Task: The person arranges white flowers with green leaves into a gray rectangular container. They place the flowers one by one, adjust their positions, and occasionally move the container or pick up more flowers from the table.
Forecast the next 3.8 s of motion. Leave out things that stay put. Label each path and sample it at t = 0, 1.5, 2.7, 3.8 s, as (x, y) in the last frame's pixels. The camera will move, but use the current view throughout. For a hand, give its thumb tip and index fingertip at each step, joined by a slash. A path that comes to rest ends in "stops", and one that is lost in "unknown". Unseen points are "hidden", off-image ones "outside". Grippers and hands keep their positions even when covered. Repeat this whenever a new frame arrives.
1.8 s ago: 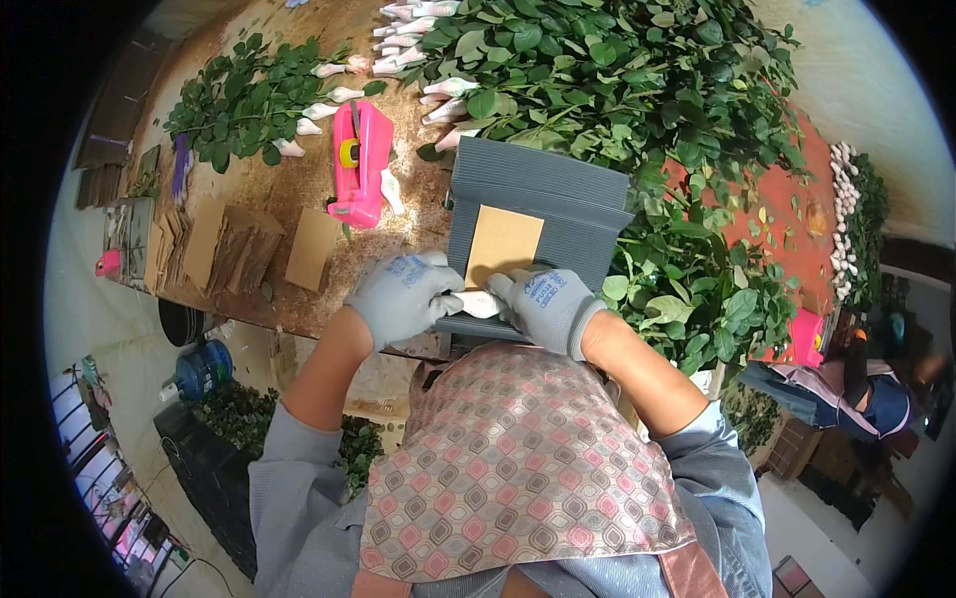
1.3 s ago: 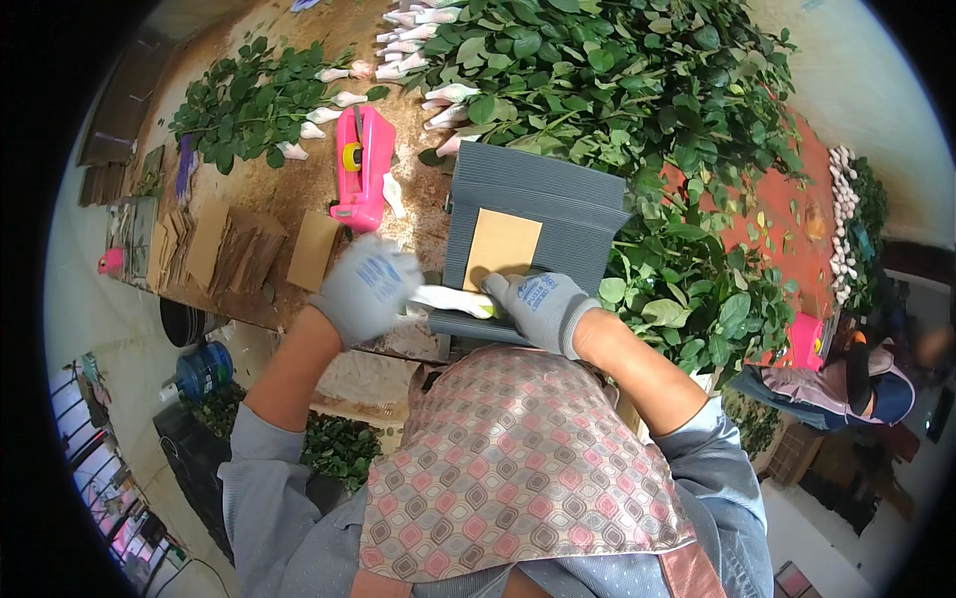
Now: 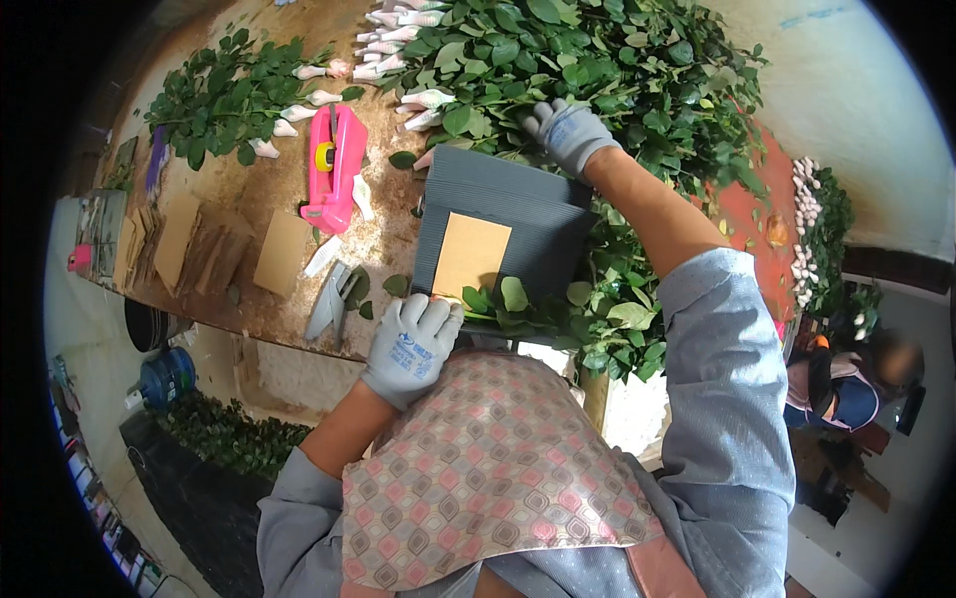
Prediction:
pale pink rose with leafy stem: hidden (464, 272) (447, 287) (444, 283)
white mesh bud sleeve: hidden (460, 269) (438, 286) hidden
left hand: (447, 334)/(455, 313) (451, 334)/(460, 307) (396, 287)/(400, 280) (437, 335)/(458, 303)
right hand: (542, 134)/(535, 125) (556, 293)/(554, 284) (480, 293)/(476, 278) (486, 175)/(487, 164)

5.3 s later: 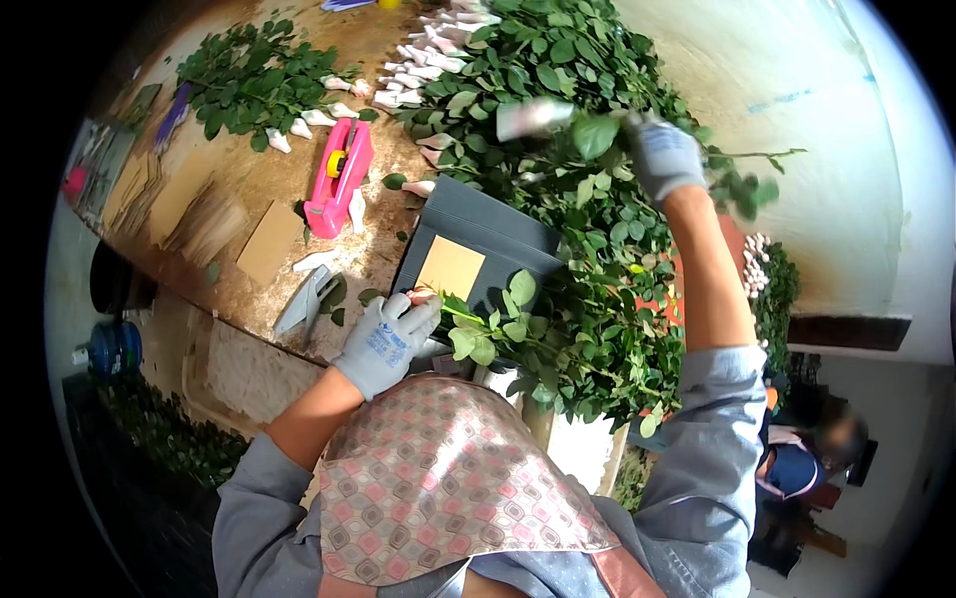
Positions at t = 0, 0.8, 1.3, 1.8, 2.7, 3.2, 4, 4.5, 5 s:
pale pink rose with leafy stem: (544, 117) (722, 60) (637, 127) (453, 259) (426, 280) (429, 282) (421, 279) stops
white mesh bud sleeve: (532, 118) (720, 54) (631, 122) (444, 256) (418, 279) (425, 280) hidden hidden hidden
left hand: (409, 338)/(434, 315) (404, 342)/(429, 318) (409, 344)/(434, 319) (407, 345)/(433, 318) (416, 336)/(430, 309) (387, 276)/(394, 271) (414, 340)/(432, 308) stops
right hand: (641, 139)/(630, 126) (746, 163)/(739, 151) (704, 203)/(705, 199) (540, 312)/(544, 300) (458, 297)/(452, 274) (460, 292)/(457, 276) (451, 301)/(443, 275) (543, 171)/(546, 164) (538, 221)/(537, 216)

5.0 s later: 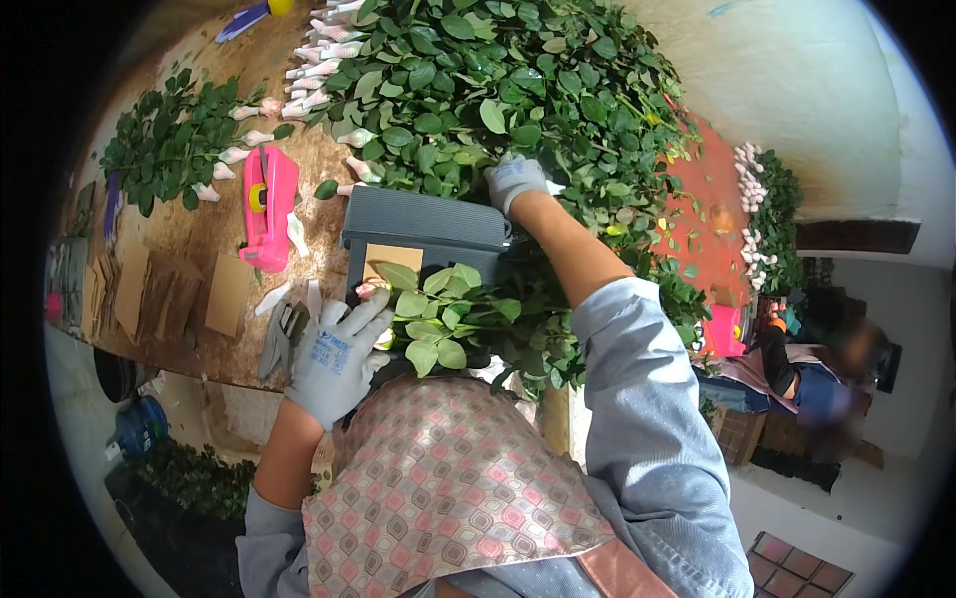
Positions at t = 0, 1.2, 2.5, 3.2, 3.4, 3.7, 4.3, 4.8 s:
white mesh bud sleeve: hidden hidden (363, 271) (375, 265) (377, 267) (378, 270) (298, 251) hidden
left hand: (380, 361)/(387, 317) (383, 351)/(389, 315) (384, 353)/(387, 313) (385, 354)/(389, 314) (383, 352)/(388, 314) (352, 283)/(357, 260) (270, 275)/(269, 263) (388, 324)/(392, 288)

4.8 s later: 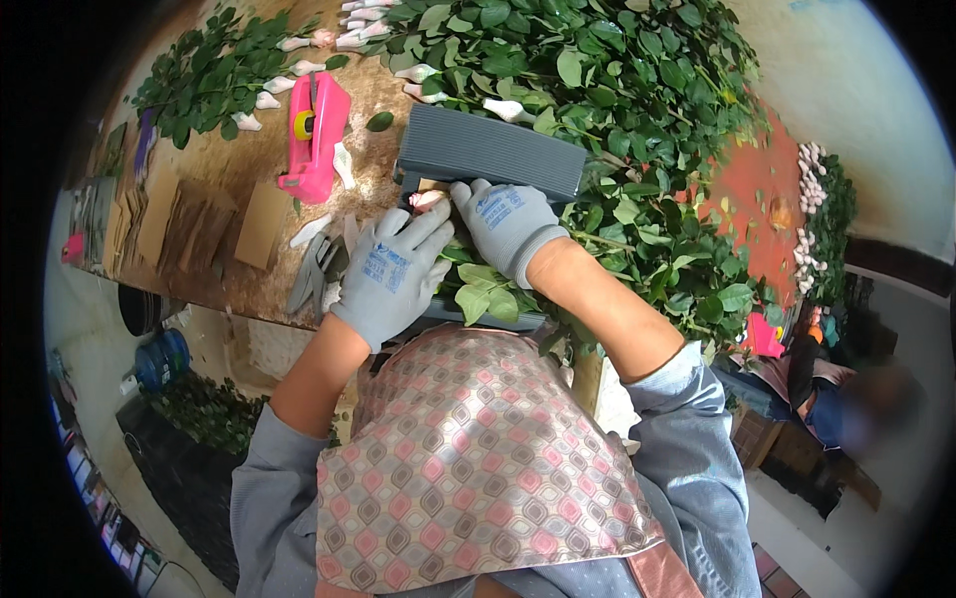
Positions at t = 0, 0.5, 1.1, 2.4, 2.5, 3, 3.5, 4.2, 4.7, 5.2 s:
pale pink rose with leafy stem: (509, 111) (507, 110) (588, 36) (438, 181) (438, 182) (438, 182) (438, 184) (427, 184) stops
white mesh bud sleeve: (505, 109) (502, 110) (578, 34) (430, 181) (429, 181) (437, 181) (433, 184) (348, 210) (350, 199) (350, 199)
left hand: (435, 267)/(444, 228) (430, 259)/(446, 225) (433, 262)/(446, 231) (433, 264)/(442, 237) (435, 265)/(443, 235) (408, 197)/(421, 168) (389, 198)/(399, 192) (424, 258)/(433, 223) (437, 263)/(438, 241) (436, 265)/(434, 249)
right hand: (473, 219)/(465, 200) (576, 135)/(577, 124) (684, 87)/(678, 74) (464, 198)/(466, 178) (466, 199)/(463, 176) (469, 198)/(463, 174) (477, 191)/(477, 180) (471, 208)/(451, 165) (459, 205)/(452, 170) (437, 204)/(448, 187)

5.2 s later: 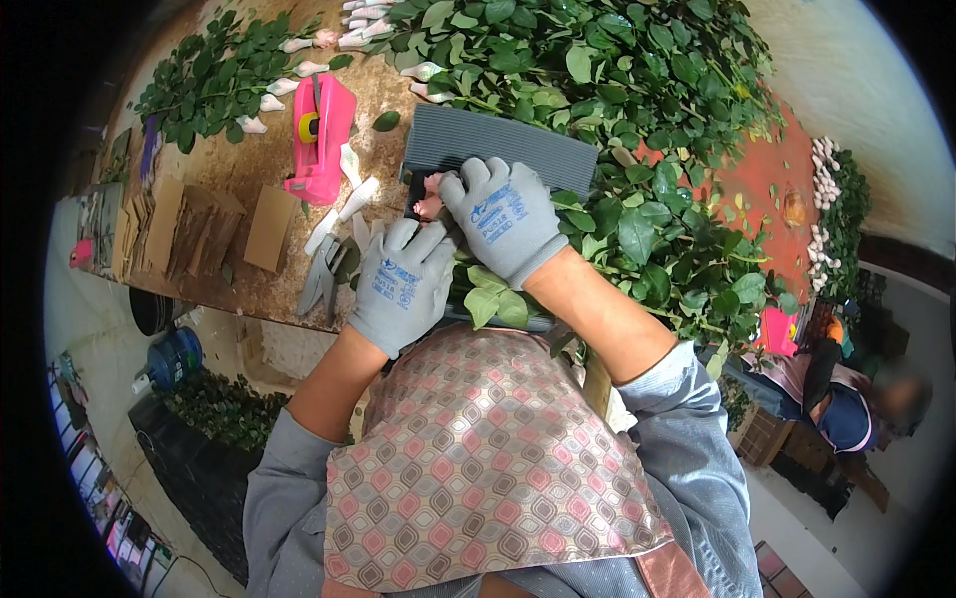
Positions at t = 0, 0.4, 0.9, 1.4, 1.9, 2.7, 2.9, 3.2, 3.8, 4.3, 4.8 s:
pale pink rose with leafy stem: (435, 184) (437, 185) (438, 184) (438, 184) (439, 183) (439, 184) (435, 186) (447, 185) (456, 186) (445, 188) (439, 186)
left hand: (447, 267)/(444, 252) (446, 269)/(440, 262) (454, 272)/(449, 250) (454, 266)/(454, 237) (454, 264)/(454, 237) (456, 279)/(455, 249) (456, 299)/(453, 264) (464, 295)/(458, 252) (473, 294)/(466, 249) (469, 280)/(461, 235) (465, 282)/(458, 237)
right hand: (447, 206)/(457, 188) (461, 217)/(462, 200) (461, 216)/(457, 175) (461, 218)/(455, 175) (462, 217)/(457, 175) (468, 218)/(458, 172) (471, 223)/(459, 171) (484, 229)/(479, 204) (494, 217)/(487, 196) (487, 201)/(485, 190) (465, 201)/(468, 188)

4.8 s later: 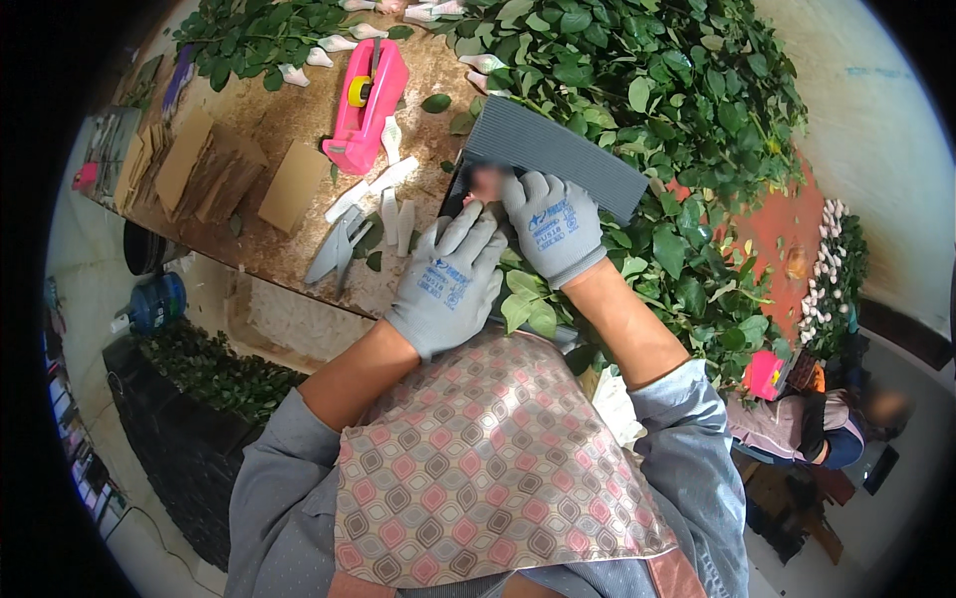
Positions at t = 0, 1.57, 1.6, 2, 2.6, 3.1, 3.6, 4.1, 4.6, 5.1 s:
white mesh bud sleeve: (394, 175) (394, 175) (394, 175) (406, 189) (356, 196) hidden hidden hidden hidden hidden
gray stapler: (336, 247) (336, 247) (336, 247) (336, 247) (336, 247) (336, 247) (336, 247) (332, 230) (306, 227) (306, 227)
left hand: (493, 280)/(494, 234) (394, 216)/(391, 178) (395, 213)/(391, 175) (393, 207)/(393, 187) (344, 218)/(337, 203) (360, 212)/(357, 196) (280, 332)/(274, 306) (338, 255)/(323, 227) (395, 267)/(380, 207) (380, 294)/(387, 280)
right hand: (509, 200)/(514, 188) (501, 263)/(516, 219) stops

